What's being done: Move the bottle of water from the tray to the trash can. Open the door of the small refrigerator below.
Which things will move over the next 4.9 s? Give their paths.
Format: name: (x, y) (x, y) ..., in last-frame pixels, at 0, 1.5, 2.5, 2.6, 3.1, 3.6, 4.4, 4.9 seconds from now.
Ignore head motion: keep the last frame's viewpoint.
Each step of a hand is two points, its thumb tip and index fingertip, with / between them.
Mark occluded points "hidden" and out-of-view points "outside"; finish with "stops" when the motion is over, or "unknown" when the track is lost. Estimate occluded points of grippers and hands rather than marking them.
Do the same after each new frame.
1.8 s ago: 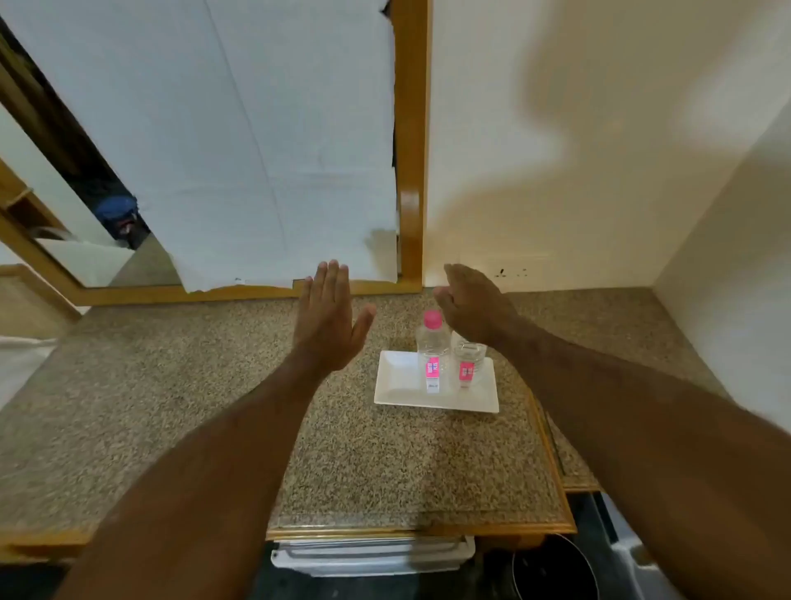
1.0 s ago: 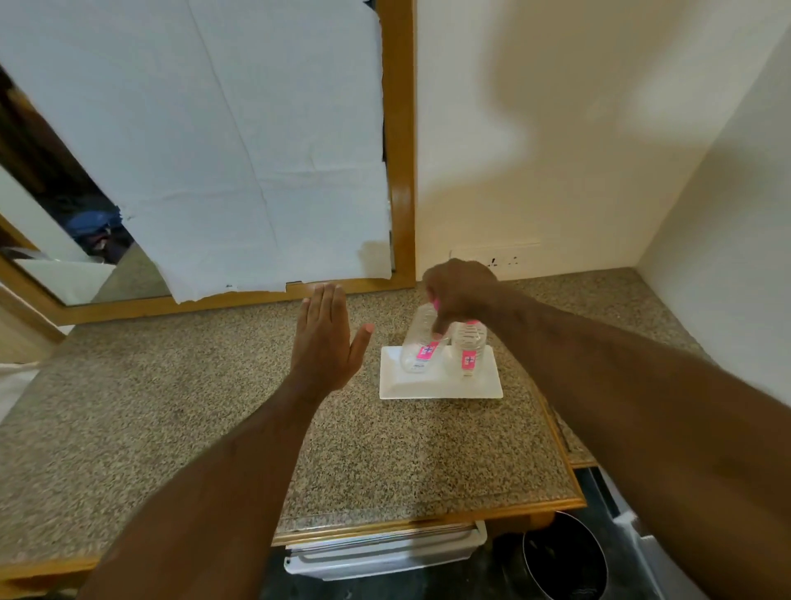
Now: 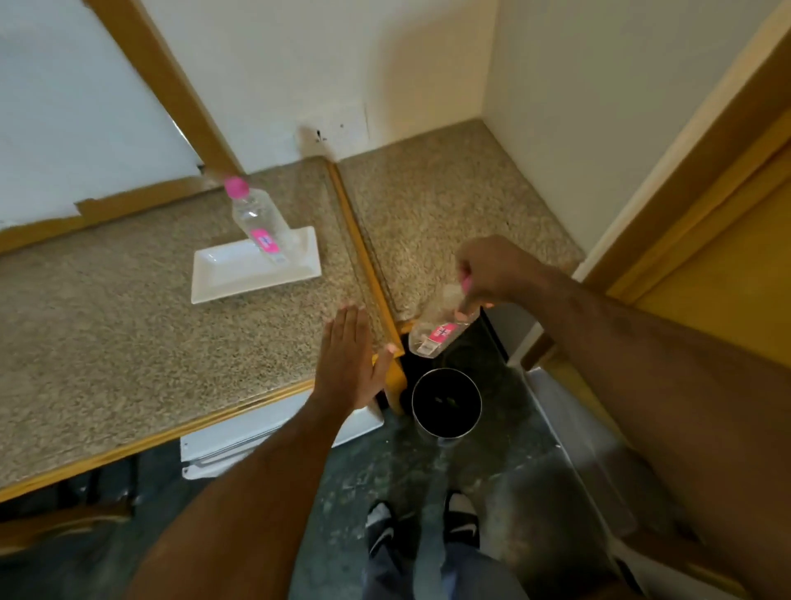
clear water bottle with pink cap: (441, 322) hidden (463, 395) stops
left hand: (389, 349)/(361, 317) (386, 334)/(354, 302) (183, 513)/(164, 481) (199, 506)/(181, 477) (212, 485)/(196, 460) (215, 481)/(203, 461) (221, 478)/(205, 459) (222, 482)/(208, 460)
right hand: (465, 322)/(472, 292) (433, 343)/(436, 330) (236, 483)/(239, 453) (255, 483)/(257, 456) (264, 467)/(266, 444) (263, 457)/(267, 437) (264, 459)/(266, 434) (270, 467)/(264, 439)

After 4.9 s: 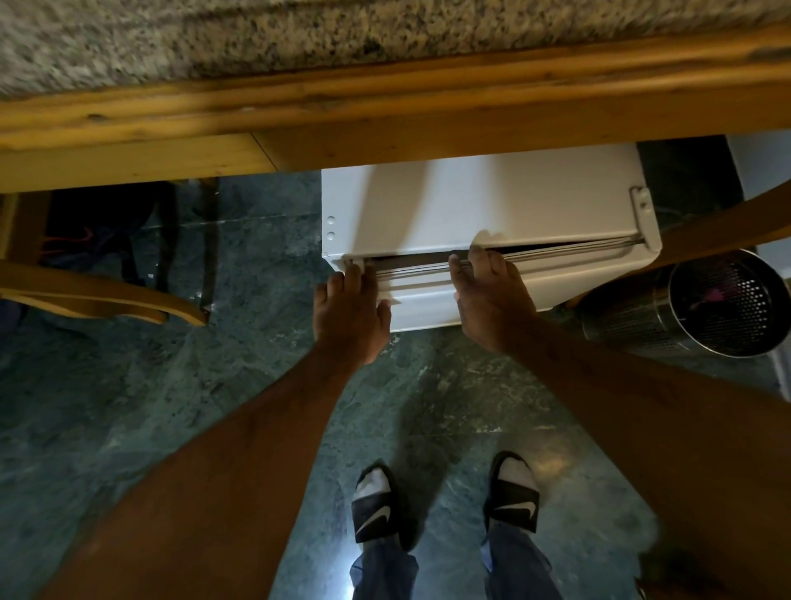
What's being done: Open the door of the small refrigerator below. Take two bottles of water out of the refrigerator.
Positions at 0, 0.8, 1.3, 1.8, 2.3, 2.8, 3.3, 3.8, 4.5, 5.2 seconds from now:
white mini refrigerator door: (487, 282) (498, 311) (511, 330) (522, 345) (546, 365) (567, 399) stops
clear water bottle with pink cap: hidden (506, 305) (506, 305) (506, 305) (506, 305) (506, 305) hidden hidden (524, 322) (384, 500)
clear water bottle with pink cap: hidden (535, 278) (535, 278) (535, 278) (535, 278) (535, 278) hidden hidden (570, 298) (425, 463)
left hand: (384, 307)/(363, 268) (405, 374)/(377, 344) (424, 413)/(392, 380) (447, 459)/(414, 422) (490, 512)/(457, 449) (490, 375)/(463, 355) (524, 334)/(502, 318) (512, 327)/(507, 316) (512, 343)/(491, 353) (395, 507)/(380, 515)
right hand: (467, 307)/(463, 262) (489, 354)/(475, 313) (510, 384)/(486, 338) (528, 407)/(503, 359) (552, 443)/(523, 386) (550, 356)/(542, 321) (538, 300)/(527, 297) (536, 293)/(531, 297) (597, 297)/(577, 281) (449, 503)/(442, 482)

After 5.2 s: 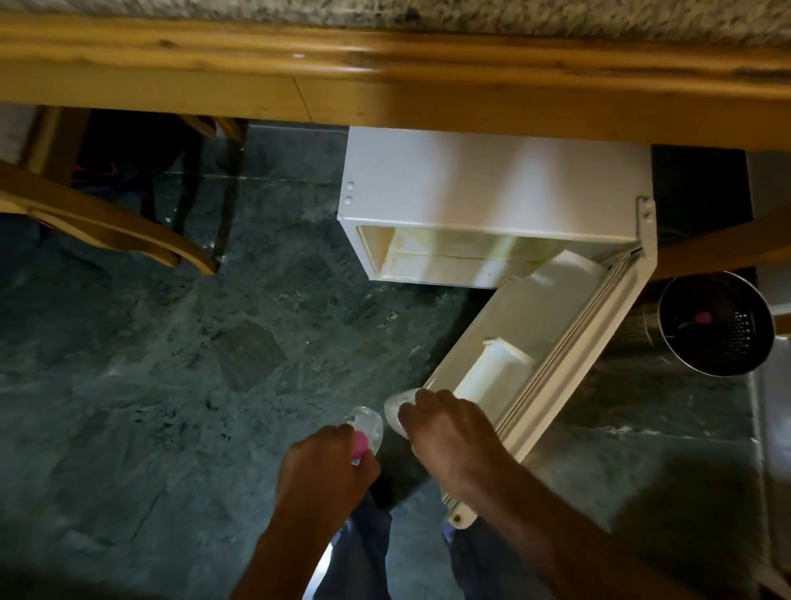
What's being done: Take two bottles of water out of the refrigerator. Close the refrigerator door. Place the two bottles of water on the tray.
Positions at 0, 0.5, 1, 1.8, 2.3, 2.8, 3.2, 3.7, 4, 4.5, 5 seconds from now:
white mini refrigerator door: (544, 365) (544, 365) (544, 365) (544, 365) (544, 387) (499, 332) (470, 278) (476, 250) (462, 269) stops
clear water bottle with pink cap: (362, 433) (348, 440) (344, 373) (389, 430) (397, 428) (355, 380) (327, 336) (354, 297) (354, 296) hidden hidden
clear water bottle with pink cap: (403, 413) (397, 442) (391, 431) (451, 550) (501, 522) (439, 423) (435, 319) (439, 285) (484, 310) hidden hidden
left hand: (370, 449)/(355, 455) (352, 453)/(343, 445) (341, 398)/(334, 396) (382, 444)/(373, 432) (393, 445)/(381, 437) (350, 400)/(335, 400) (331, 348)/(321, 346) (357, 307)/(346, 304) (355, 317)/(338, 307) unknown
right hand: (419, 452)/(416, 434) (408, 463)/(401, 457) (378, 475)/(393, 452) (445, 584)/(463, 566) (471, 577)/(490, 553) (419, 441)/(432, 422) (425, 340)/(430, 330) (448, 298)/(453, 280) (509, 314)/(511, 289) unknown

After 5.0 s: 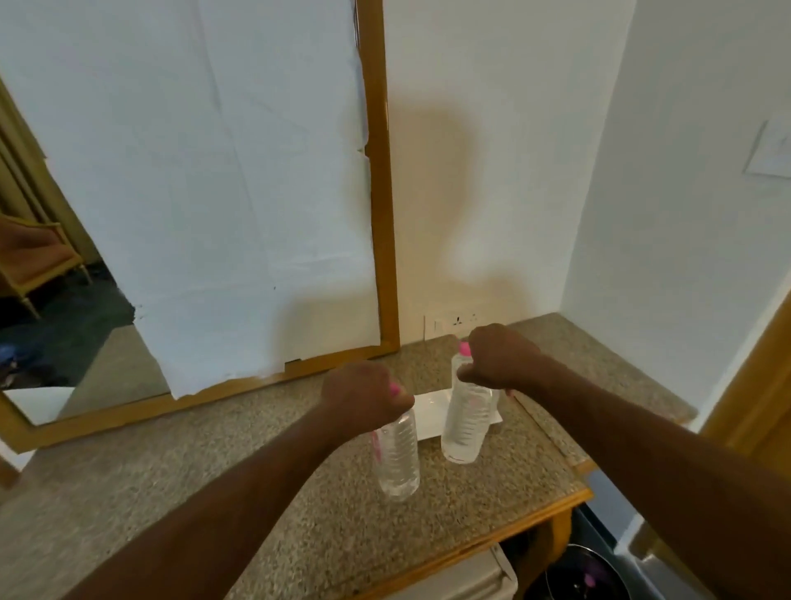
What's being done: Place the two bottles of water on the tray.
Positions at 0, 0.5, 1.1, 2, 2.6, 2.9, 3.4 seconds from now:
clear water bottle with pink cap: (395, 448) (382, 380) (409, 376) (415, 381) (418, 382) stops
clear water bottle with pink cap: (467, 411) (442, 370) (441, 373) (443, 371) stops
left hand: (402, 388)/(373, 405) (393, 334)/(375, 348) (413, 341)/(402, 359) (423, 340)/(410, 365) (418, 341)/(409, 366) (421, 344)/(413, 368) (424, 345)/(415, 370)
right hand: (458, 370)/(476, 361) (440, 331)/(447, 333) (434, 338)/(440, 343) (433, 342)/(442, 345) (433, 344)/(441, 345) (434, 345)/(443, 346) (442, 343)/(447, 344)

